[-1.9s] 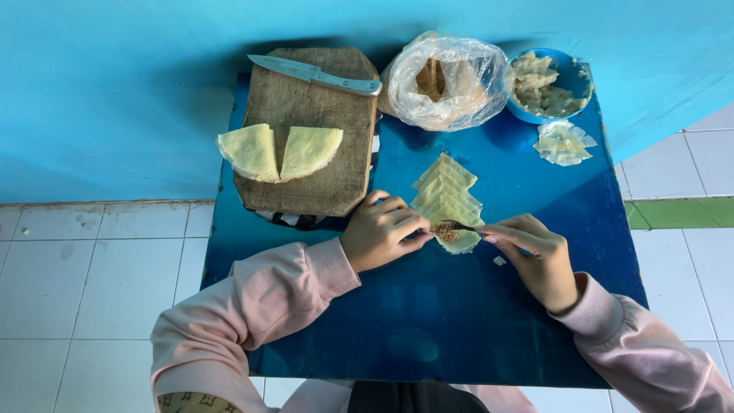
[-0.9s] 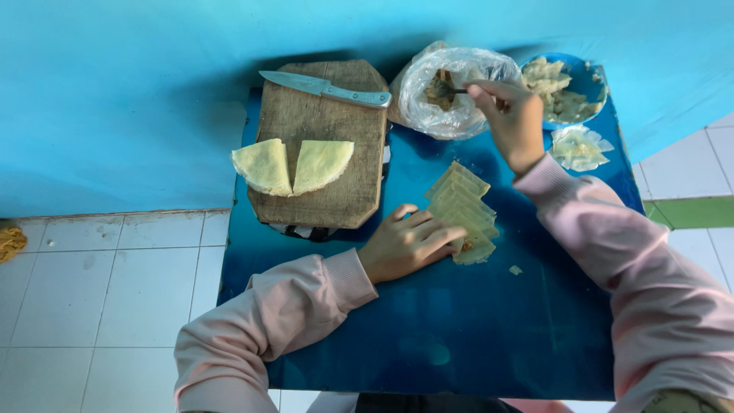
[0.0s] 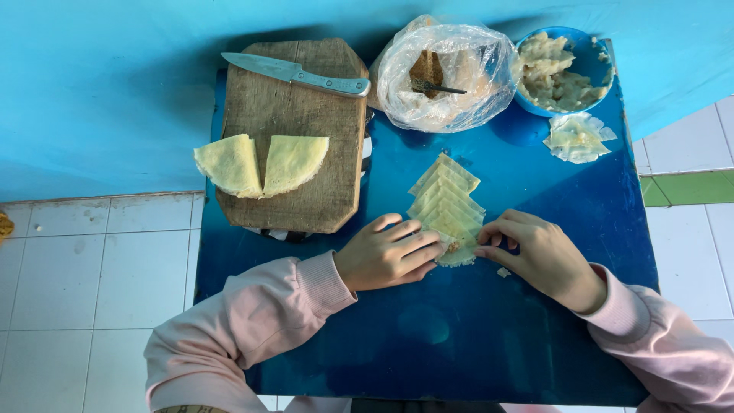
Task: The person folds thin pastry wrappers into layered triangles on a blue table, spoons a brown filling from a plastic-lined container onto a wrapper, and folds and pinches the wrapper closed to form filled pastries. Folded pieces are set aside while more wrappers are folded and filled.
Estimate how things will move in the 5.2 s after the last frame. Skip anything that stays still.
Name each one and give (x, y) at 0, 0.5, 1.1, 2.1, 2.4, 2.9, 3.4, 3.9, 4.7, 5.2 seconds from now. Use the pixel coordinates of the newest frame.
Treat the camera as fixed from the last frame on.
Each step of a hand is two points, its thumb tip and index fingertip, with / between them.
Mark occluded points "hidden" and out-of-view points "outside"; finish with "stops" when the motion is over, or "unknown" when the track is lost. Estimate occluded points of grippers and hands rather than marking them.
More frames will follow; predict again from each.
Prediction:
left hand: (433, 263)/(440, 247) (428, 268)/(445, 249) (427, 269)/(445, 250) (426, 268)/(442, 250) (424, 267)/(441, 249) (426, 267)/(445, 246) (427, 260)/(445, 244) (438, 273)/(438, 243) (438, 247)/(436, 238) (437, 255)/(433, 244)
right hand: (479, 255)/(482, 239) (481, 256)/(487, 243) (478, 258)/(489, 235) (458, 261)/(459, 244) (462, 262)/(458, 244) (466, 263)/(454, 248) (482, 272)/(457, 255) (467, 262)/(463, 246) (472, 253)/(453, 238) (459, 258)/(455, 243)

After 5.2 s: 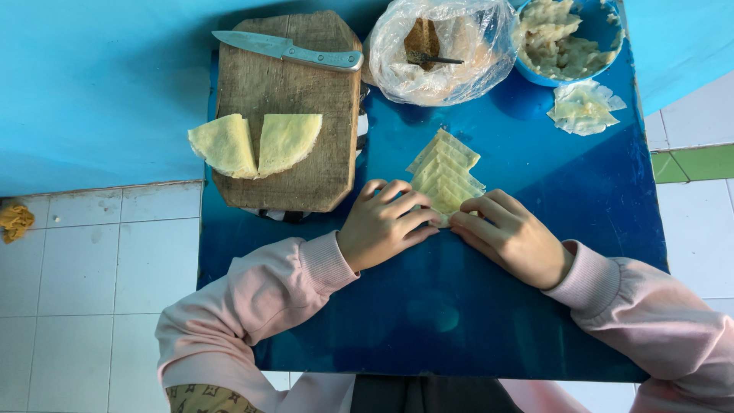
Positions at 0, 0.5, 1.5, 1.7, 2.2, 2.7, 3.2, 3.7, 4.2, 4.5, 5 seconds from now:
thin yellow pastry wrapper: (446, 217) (447, 215) (446, 212) (444, 214) (445, 210) (448, 208) (447, 205) (446, 201) (448, 200) (447, 194) (446, 184)
left hand: (436, 232)/(433, 220) (437, 230)/(435, 221) (437, 218)/(430, 208) (437, 223)/(431, 215) (438, 222)/(434, 212) (442, 223)/(438, 204) (438, 214)/(440, 195) (442, 212)/(440, 193) (442, 210)/(438, 195) (441, 204)/(437, 193) (436, 202)/(441, 178)
right hand: (458, 235)/(455, 219) (462, 231)/(456, 217) (462, 217)/(455, 207) (460, 225)/(454, 211) (459, 226)/(456, 211) (465, 220)/(457, 205) (465, 217)/(453, 199) (462, 215)/(455, 198) (459, 213)/(454, 197) (460, 205)/(451, 191) (460, 200)/(449, 180)

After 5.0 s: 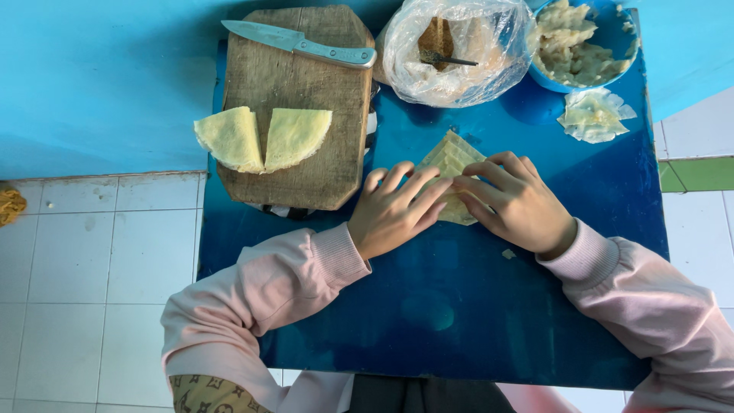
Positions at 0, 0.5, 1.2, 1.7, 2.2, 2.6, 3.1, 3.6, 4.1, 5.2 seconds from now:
small dark spoon: (451, 60) (451, 60) (451, 60) (451, 60) (451, 60) (451, 60) (451, 60) (451, 60) (441, 39) (459, 35)
thin yellow pastry wrapper: (452, 186) (453, 174) (537, 230) (541, 372) hidden hidden hidden hidden hidden hidden
left hand: (441, 204)/(448, 179) (435, 218)/(428, 212) (433, 212)/(428, 209) (422, 199)/(417, 202) (411, 204)/(409, 208) (396, 219)/(415, 203) (408, 208)/(417, 201) (414, 207)/(425, 200) (423, 212)/(433, 204) (432, 218)/(428, 209)
right hand: (464, 202)/(455, 182) (460, 193)/(453, 169) (562, 255)/(552, 236) (548, 377)/(534, 361) (493, 302)/(480, 302) (483, 273)/(470, 274) (541, 399)/(528, 390) (513, 143)/(505, 115) (446, 54)/(442, 39) (486, 28)/(471, 27)

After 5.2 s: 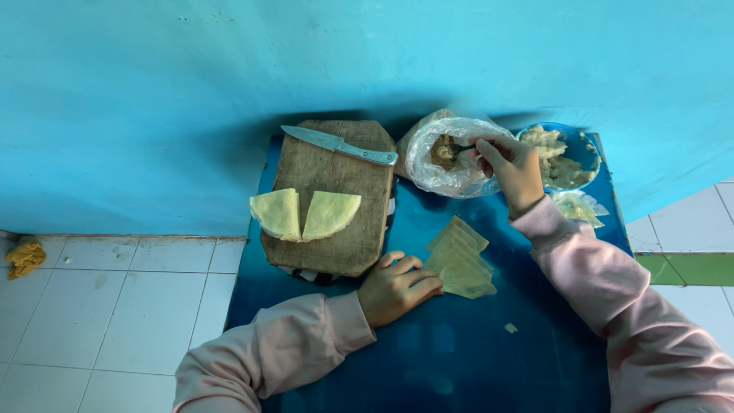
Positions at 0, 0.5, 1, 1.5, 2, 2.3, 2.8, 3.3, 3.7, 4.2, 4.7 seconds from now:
small dark spoon: (461, 148) (481, 257) (471, 275) (472, 280) (472, 285) (476, 282) (477, 284) (491, 282) (488, 287) (483, 283) (491, 182)
right hand: (482, 144)/(471, 142) (514, 246)/(497, 245) (500, 283)/(487, 272) (500, 298)/(489, 285) (501, 306)/(489, 290) (508, 302)/(495, 288) (508, 304)/(494, 289) (528, 287)/(513, 277) (524, 287)/(509, 278) (517, 286)/(501, 278) (527, 189)/(510, 182)

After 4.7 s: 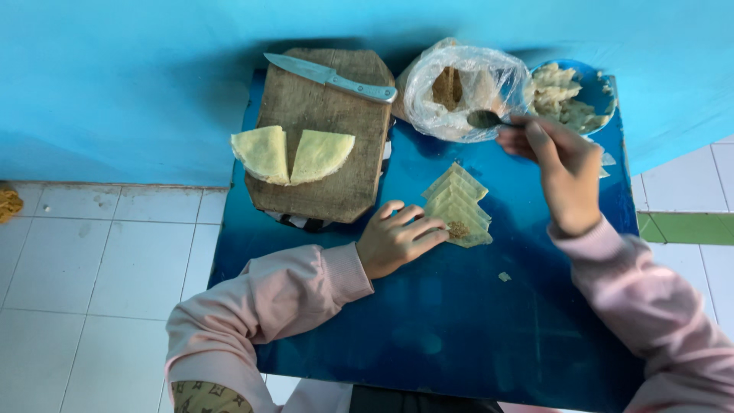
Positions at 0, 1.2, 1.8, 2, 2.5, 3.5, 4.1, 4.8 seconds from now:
small dark spoon: (495, 122) (459, 104) stops
left hand: (433, 236)/(444, 233) (437, 247)/(451, 235) (437, 246)/(451, 235) (436, 247)/(450, 235) (434, 243)/(450, 232) (449, 240)/(439, 236) (446, 234)/(440, 229) (445, 230)/(441, 226)
right hand: (534, 130)/(514, 123) (483, 240)/(489, 232) (473, 245)/(467, 228) (473, 247)/(465, 231) (483, 262)/(460, 245) (466, 238)/(465, 225) (466, 246)/(461, 230) (470, 230)/(462, 220)

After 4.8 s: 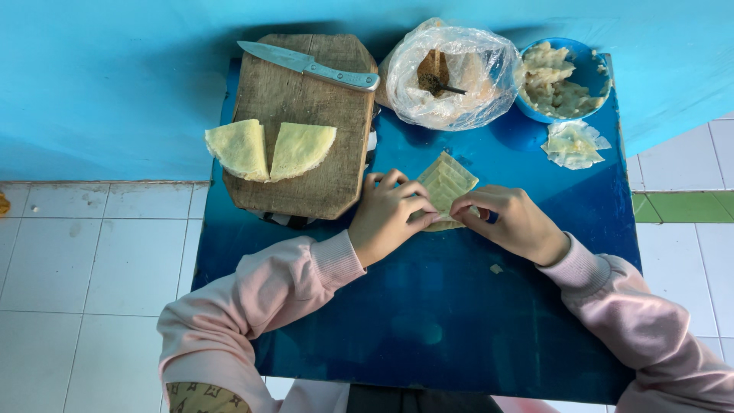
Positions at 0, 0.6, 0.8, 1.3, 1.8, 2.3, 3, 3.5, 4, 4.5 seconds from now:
thin yellow pastry wrapper: (446, 217) (445, 215) (446, 213) (447, 215) (447, 213) (448, 205) (446, 206) (446, 199) (443, 192) (451, 176)
left hand: (436, 220)/(431, 216) (436, 219)/(434, 210) (436, 220)/(436, 211) (438, 225)/(436, 216) (436, 222)/(432, 214) (430, 218)/(432, 209) (440, 214)/(436, 204) (440, 209)/(437, 196) (437, 206)/(436, 185) (424, 223)/(420, 220)
right hand: (461, 219)/(453, 209) (461, 223)/(457, 213) (460, 223)/(455, 212) (460, 226)/(458, 215) (462, 225)/(456, 211) (463, 216)/(453, 201) (459, 219)/(454, 205) (455, 211)/(450, 197) (456, 207)/(450, 190) (456, 184)/(459, 171)

